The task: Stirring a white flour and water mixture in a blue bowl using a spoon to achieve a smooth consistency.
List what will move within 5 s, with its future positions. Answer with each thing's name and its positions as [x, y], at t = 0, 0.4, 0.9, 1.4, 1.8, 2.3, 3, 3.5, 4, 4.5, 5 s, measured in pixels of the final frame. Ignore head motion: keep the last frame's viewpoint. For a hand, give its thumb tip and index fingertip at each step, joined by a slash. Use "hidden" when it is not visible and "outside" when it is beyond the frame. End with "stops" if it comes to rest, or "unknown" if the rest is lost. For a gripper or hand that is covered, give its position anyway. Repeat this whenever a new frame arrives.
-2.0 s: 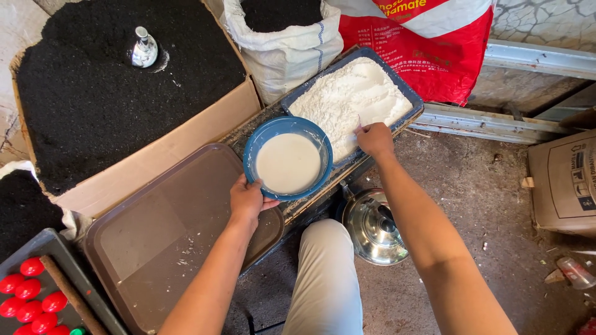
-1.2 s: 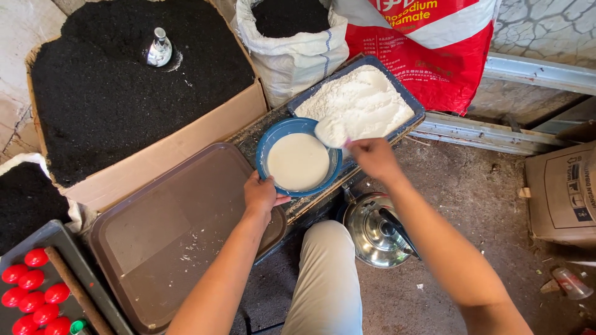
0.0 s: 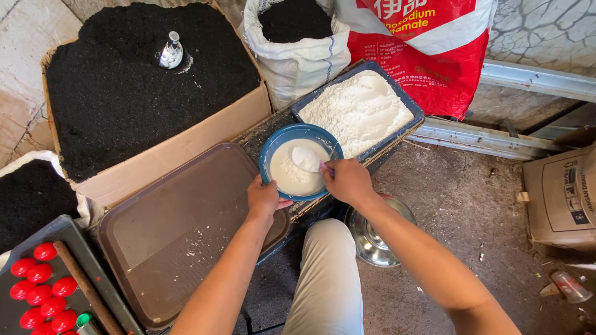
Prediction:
round blue plastic bowl: [301, 162] [297, 163] [276, 183] [235, 221] [221, 231] [210, 246] [196, 252] [194, 256] [199, 253] stops
pink plastic spoon: [313, 162] [340, 141] [284, 192] [254, 209] [237, 235] [225, 217] [205, 250] [218, 218] [210, 261] [218, 214] [222, 249]
left hand: [270, 181]/[264, 175] [264, 183]/[260, 176] [244, 203]/[240, 196] [202, 245]/[200, 236] [188, 254]/[186, 244] [182, 268]/[180, 257] [172, 274]/[170, 263] [168, 278]/[172, 269] [175, 276]/[176, 266] stops
right hand: [326, 173]/[324, 171] [353, 153]/[350, 155] [296, 196]/[299, 198] [266, 213]/[273, 213] [248, 238]/[258, 239] [239, 224]/[245, 224] [221, 251]/[224, 248] [236, 222]/[241, 222] [222, 257]/[230, 255] [239, 214]/[243, 215] [235, 244]/[244, 244]

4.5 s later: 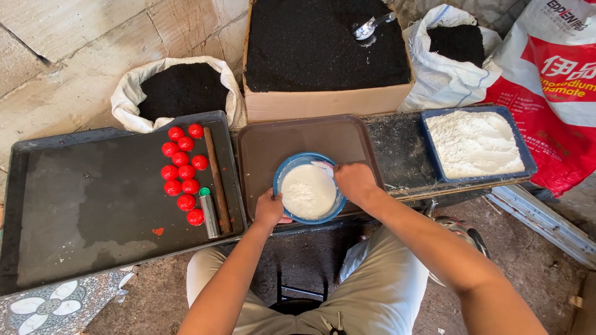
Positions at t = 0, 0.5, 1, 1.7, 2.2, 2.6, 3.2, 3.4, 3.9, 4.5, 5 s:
pink plastic spoon: [326, 167] [322, 196] [312, 197] [301, 192] [318, 178] [311, 187] [308, 173] [303, 189] [320, 176] [329, 186] [314, 196]
left hand: [289, 195]/[284, 190] [291, 194]/[286, 190] [290, 195]/[285, 188] [279, 194]/[280, 188] [274, 196]/[272, 196] [286, 210]/[278, 201] [288, 216]/[281, 209] [285, 210]/[279, 203] [282, 204]/[278, 199] stops
right hand: [343, 176]/[346, 179] [337, 196]/[341, 201] [333, 196]/[327, 196] [325, 191]/[316, 193] [342, 185]/[343, 186] [333, 193]/[332, 196] [330, 186]/[324, 186] [328, 193]/[320, 196] [343, 183]/[342, 184] [353, 192]/[353, 196] [335, 201]/[329, 199]

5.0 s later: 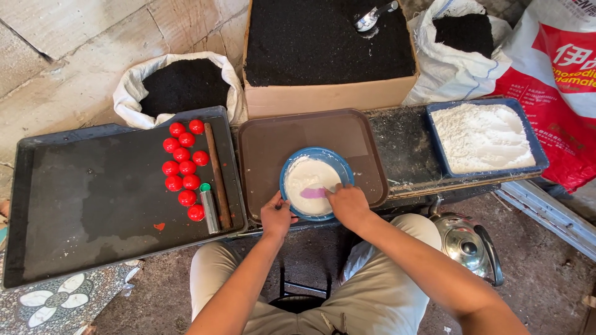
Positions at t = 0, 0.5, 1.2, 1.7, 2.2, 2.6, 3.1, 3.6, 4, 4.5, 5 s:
pink plastic spoon: [315, 193] [325, 188] [320, 178] [335, 176] [338, 178] [331, 180] [340, 176] [339, 193] [337, 195] [317, 190] [325, 182]
left hand: [286, 201]/[280, 193] [285, 198]/[280, 190] [287, 199]/[282, 189] [285, 196]/[283, 188] [287, 196]/[283, 188] [284, 193]/[281, 186] [282, 192]/[280, 184] [282, 194]/[281, 188] [283, 195]/[282, 188] [283, 195]/[282, 186] [286, 179]/[288, 169]
right hand: [336, 198]/[330, 196] [344, 190]/[344, 195] [342, 189]/[342, 192] [360, 185]/[362, 191] [342, 177]/[341, 183] [332, 181]/[331, 184] [359, 184]/[363, 187] [347, 191]/[355, 197] [340, 196]/[346, 208] [322, 194]/[324, 195] [350, 189]/[353, 196]

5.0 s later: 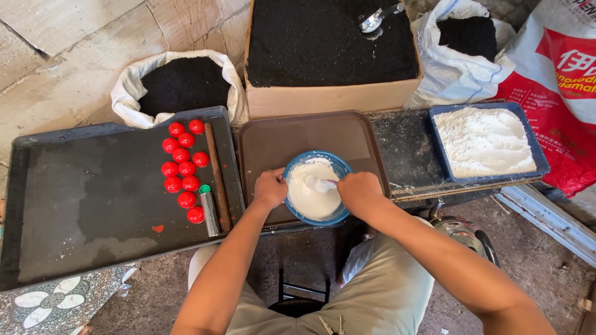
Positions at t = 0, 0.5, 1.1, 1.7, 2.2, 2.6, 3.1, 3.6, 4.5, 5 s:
pink plastic spoon: [327, 184] [332, 175] [324, 164] [314, 164] [317, 184] [332, 172] [325, 172] [313, 187] [298, 191] [316, 175]
left hand: [287, 181]/[290, 171] [283, 192]/[280, 189] [293, 210]/[282, 198] [282, 186]/[283, 170] [274, 179]/[277, 164] [282, 205]/[275, 197] [281, 206]/[272, 197] [279, 204]/[272, 194] [280, 204]/[274, 192] [283, 199]/[278, 186]
right hand: [352, 191]/[355, 198] [365, 184]/[369, 196] [330, 171]/[329, 173] [321, 172]/[317, 173] [343, 187]/[339, 188] [341, 179]/[343, 184] [328, 177]/[327, 183] [319, 191]/[319, 193] [318, 198]/[316, 198] [344, 184]/[344, 190]

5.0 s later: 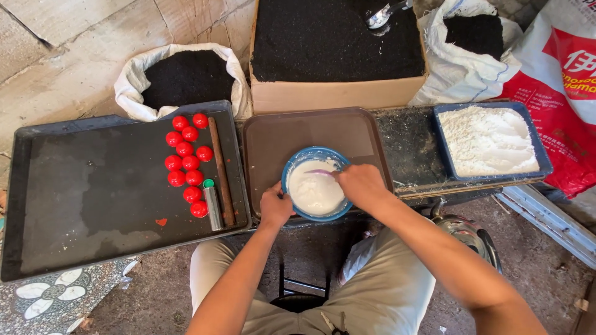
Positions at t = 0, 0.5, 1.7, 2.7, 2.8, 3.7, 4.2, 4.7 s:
pink plastic spoon: [321, 172] [320, 190] [316, 184] [323, 181] [324, 185] [347, 187] [342, 199] [331, 190]
left hand: [287, 196]/[282, 183] [283, 193]/[282, 186] [283, 190]/[282, 183] [284, 188]/[283, 180] [282, 188]/[282, 181] [289, 201]/[287, 197] [311, 220]/[305, 219] [287, 205]/[271, 208]
right hand: [349, 181]/[349, 188] [345, 191]/[338, 194] [339, 185]/[341, 192] [329, 186]/[329, 189] [331, 187]/[330, 190] [357, 187]/[365, 195] [348, 198]/[355, 210] [344, 194]/[350, 201]

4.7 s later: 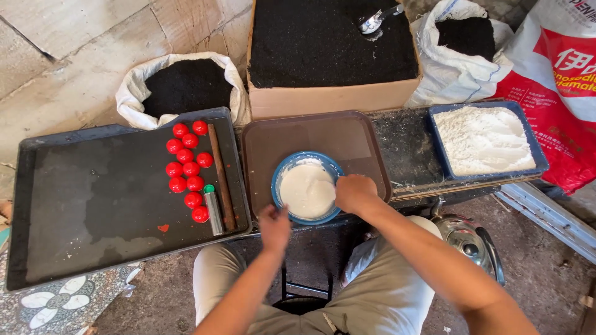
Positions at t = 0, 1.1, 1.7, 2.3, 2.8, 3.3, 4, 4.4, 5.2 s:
pink plastic spoon: [330, 190] [333, 196] [319, 199] [327, 171] [312, 174] [324, 170] [338, 185] [337, 175] [325, 186]
left hand: [286, 206]/[271, 210] [282, 198]/[280, 201] [283, 198]/[281, 200] [286, 193]/[285, 195] stops
right hand: [342, 194]/[348, 201] [341, 197]/[349, 205] [317, 197]/[324, 205] [344, 187]/[345, 189] [333, 187]/[329, 185] [348, 180]/[344, 178] [364, 192]/[367, 196] [349, 178]/[351, 187] [330, 188]/[329, 189]

